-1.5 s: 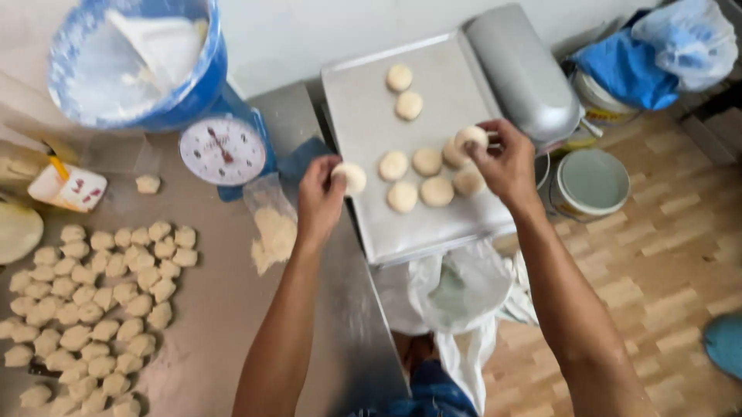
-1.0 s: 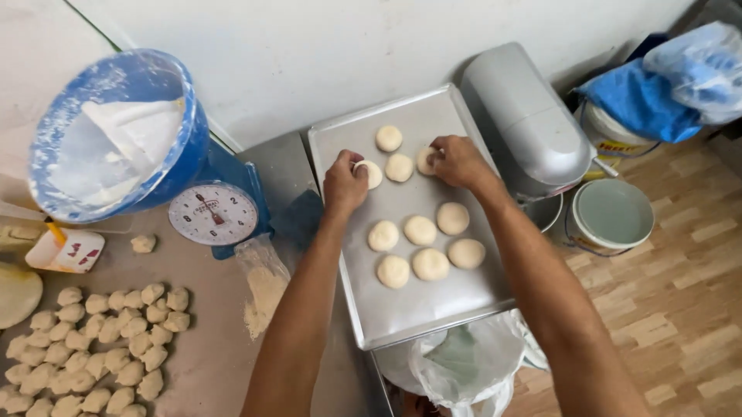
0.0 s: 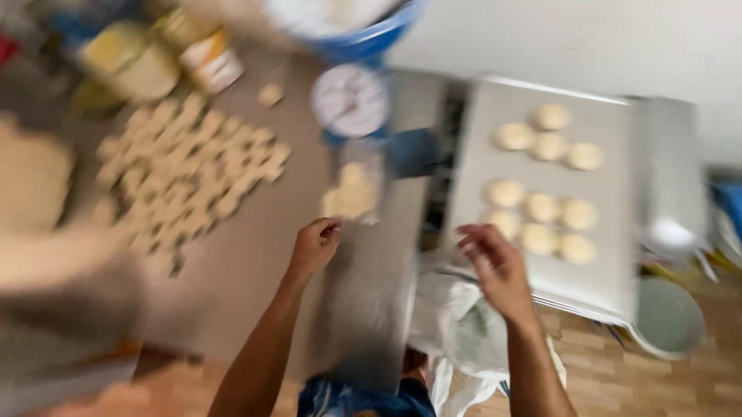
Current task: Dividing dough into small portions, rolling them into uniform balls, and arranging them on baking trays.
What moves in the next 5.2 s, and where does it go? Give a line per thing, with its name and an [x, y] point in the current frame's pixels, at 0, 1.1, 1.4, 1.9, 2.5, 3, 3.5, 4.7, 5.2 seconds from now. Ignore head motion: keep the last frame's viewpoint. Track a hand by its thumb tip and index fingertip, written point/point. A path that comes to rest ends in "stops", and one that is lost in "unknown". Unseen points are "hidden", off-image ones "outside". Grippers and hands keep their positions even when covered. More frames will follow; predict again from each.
dough ball: hidden [247, 278] [255, 275] [268, 272] [267, 271] [266, 270] [268, 285] hidden [276, 302]
left hand: [339, 230]/[341, 223] [261, 274]/[249, 267] [287, 265]/[281, 262] [281, 268]/[273, 261] [275, 256]/[269, 254] [274, 264]/[269, 262] [277, 283]/[272, 278] [314, 283]/[309, 275] [283, 306]/[283, 296]
right hand: [472, 249]/[463, 239] [354, 294]/[356, 300] [324, 275]/[334, 264] [342, 264]/[355, 262] [340, 264]/[350, 260] [353, 277]/[361, 273] [356, 297]/[358, 294] [335, 288]/[342, 283] [338, 314]/[336, 311]

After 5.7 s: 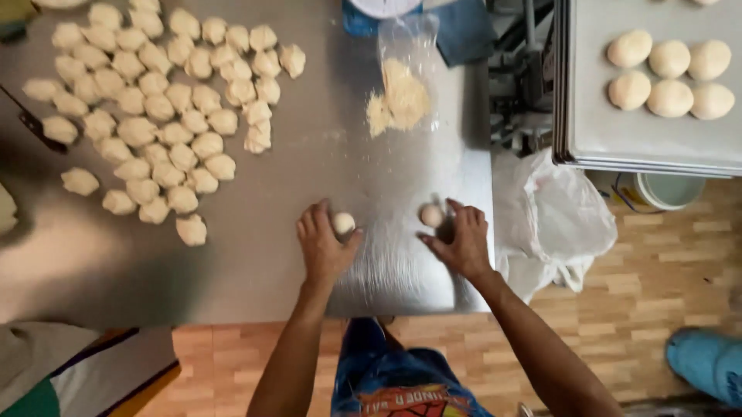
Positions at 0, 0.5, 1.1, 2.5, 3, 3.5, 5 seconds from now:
dough ball: [342, 222] [337, 222] [361, 182] [350, 182] [449, 118] outside outside
dough ball: [431, 214] [410, 155] [370, 176] [422, 190] [561, 153] outside outside
metal baking tray: [661, 58] [661, 58] [661, 58] [661, 58] [661, 58] [661, 58] [667, 41]
left hand: [359, 235]/[327, 202] [353, 231]/[332, 215] [371, 192]/[362, 164] [349, 179]/[348, 150] [444, 124]/[435, 109] outside [594, 91]/[565, 114]
right hand: [423, 242]/[448, 201] [407, 169]/[413, 138] [377, 185]/[361, 158] [423, 189]/[419, 161] [559, 165]/[571, 138] outside outside

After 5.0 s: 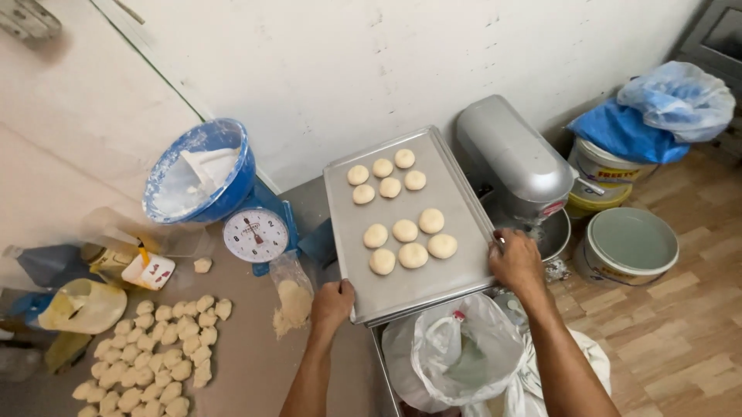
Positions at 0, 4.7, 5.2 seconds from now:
left hand: [346, 280]/[351, 294] outside outside
right hand: [492, 243]/[495, 238] outside outside

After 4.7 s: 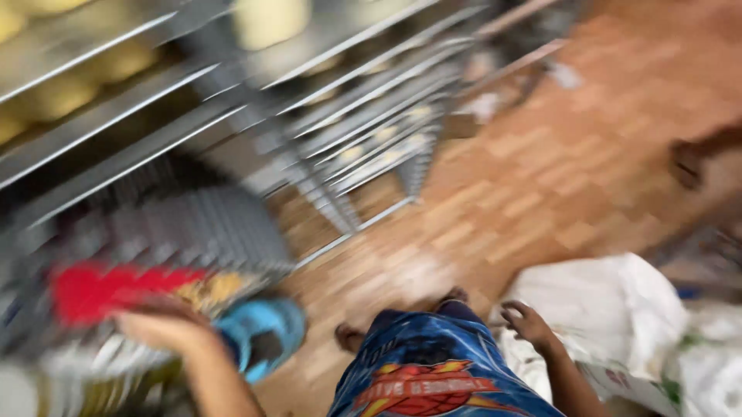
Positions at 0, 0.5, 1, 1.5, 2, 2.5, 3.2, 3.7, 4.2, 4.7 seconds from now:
left hand: [133, 317]/[123, 300] [373, 269]/[370, 273] unknown
right hand: [505, 310]/[503, 308] [540, 278]/[538, 264] [622, 253]/[625, 254] outside outside outside outside outside outside outside

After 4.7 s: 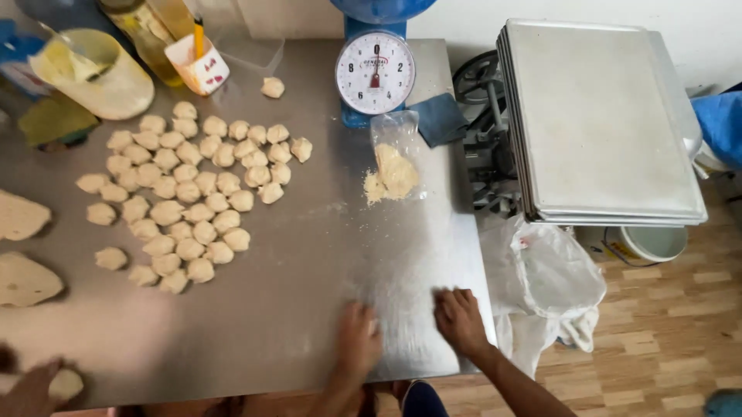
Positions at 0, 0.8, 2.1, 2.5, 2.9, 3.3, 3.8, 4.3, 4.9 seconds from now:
dough ball: [369, 328] hidden [364, 270] [362, 246] [355, 254] [357, 255] [360, 257] [557, 192] [609, 169]
dough ball: hidden hidden [373, 190] [364, 230] [422, 253] [423, 256] [423, 259] [632, 192] [631, 134]
left hand: [376, 324]/[373, 317] [387, 274]/[381, 273] [372, 273]/[360, 255] [370, 249]/[362, 229] [366, 260]/[353, 233] [382, 214]/[370, 195] [362, 261]/[352, 248] [563, 196]/[561, 170] [618, 170]/[606, 151]
right hand: [437, 301]/[437, 299] [428, 249]/[432, 246] [383, 211]/[372, 187] [376, 247]/[362, 225] [419, 271]/[440, 250] [395, 226]/[398, 213] [426, 268]/[423, 251] [618, 207]/[625, 180] [629, 133]/[621, 117]

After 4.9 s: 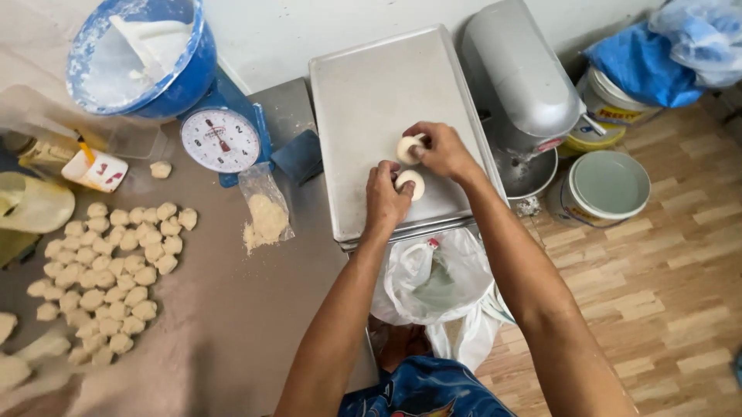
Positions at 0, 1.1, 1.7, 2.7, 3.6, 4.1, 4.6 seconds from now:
dough ball: [166, 264] [166, 264] [166, 279] [207, 343] [233, 314] hidden hidden
left hand: [411, 185]/[398, 170] [348, 254]/[343, 235] [171, 281]/[154, 273] [216, 336]/[201, 331] [237, 306]/[234, 303] [351, 145]/[347, 113] [340, 194]/[359, 171]
right hand: [412, 147]/[404, 133] [414, 151]/[386, 127] [187, 237]/[176, 213] [185, 239]/[173, 235] [273, 320]/[276, 320] [301, 330]/[304, 329] [299, 336]/[300, 330]

